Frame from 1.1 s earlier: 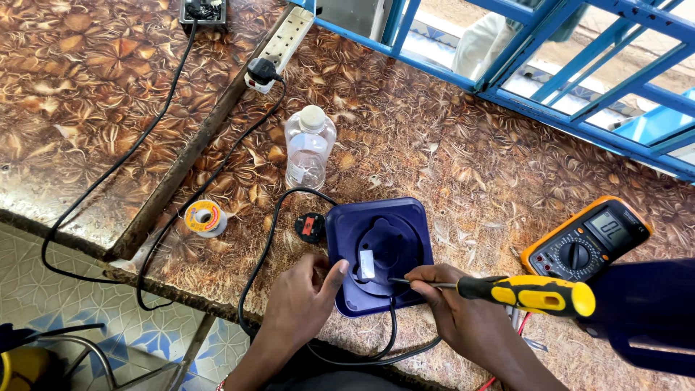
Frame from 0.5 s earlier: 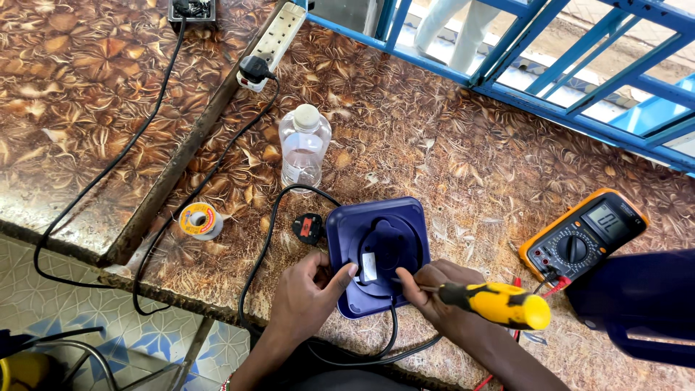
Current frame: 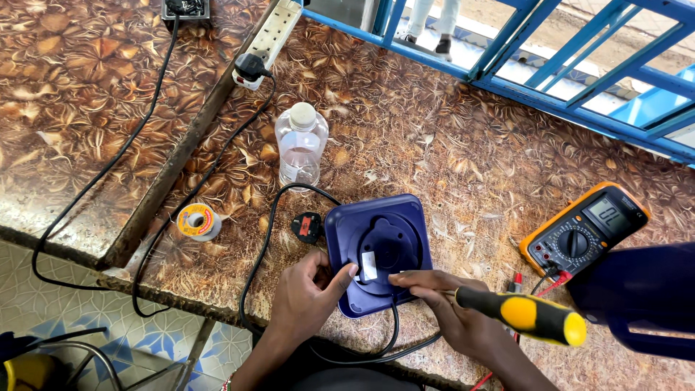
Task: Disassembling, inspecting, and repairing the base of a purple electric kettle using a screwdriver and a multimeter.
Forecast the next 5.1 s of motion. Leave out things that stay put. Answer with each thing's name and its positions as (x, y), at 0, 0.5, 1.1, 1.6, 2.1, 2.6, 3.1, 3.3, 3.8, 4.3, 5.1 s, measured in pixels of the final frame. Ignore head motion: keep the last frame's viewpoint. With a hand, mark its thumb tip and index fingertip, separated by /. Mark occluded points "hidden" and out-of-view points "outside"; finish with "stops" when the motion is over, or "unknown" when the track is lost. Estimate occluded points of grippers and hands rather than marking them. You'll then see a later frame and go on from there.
yellow and black screwdriver: (494, 306) (496, 311) (501, 308) (531, 301) (526, 339) (489, 345) (506, 330) (503, 321) (545, 292) (516, 242) (496, 230)
left hand: (355, 267)/(337, 283) (355, 267)/(337, 283) (355, 267)/(337, 283) (314, 264)/(313, 256) (343, 277)/(351, 267) (354, 279)/(364, 268) (356, 283)/(369, 269) (357, 283)/(370, 268) (310, 260)/(309, 248) (349, 266)/(307, 220) (353, 270)/(311, 222)
right hand: (420, 289)/(397, 282) (421, 293)/(401, 285) (417, 290)/(397, 280) (438, 282)/(421, 275) (441, 314)/(422, 303) (426, 314)/(406, 297) (424, 307)/(401, 299) (423, 303)/(407, 295) (458, 267)/(446, 263) (439, 244)/(428, 241) (419, 223)/(444, 248)

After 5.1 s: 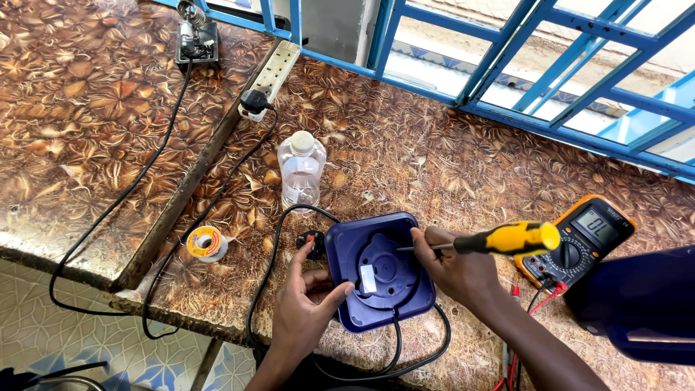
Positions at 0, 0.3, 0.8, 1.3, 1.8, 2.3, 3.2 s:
yellow and black screwdriver: (483, 242) (483, 237) (476, 229) (474, 217) (471, 227) (473, 240) (475, 239)
right hand: (412, 238)/(436, 262) (427, 242)/(405, 229) (419, 240)/(403, 231) (414, 237)/(410, 236) (413, 245)/(403, 241) (418, 247)/(396, 243) (408, 249)/(401, 243)

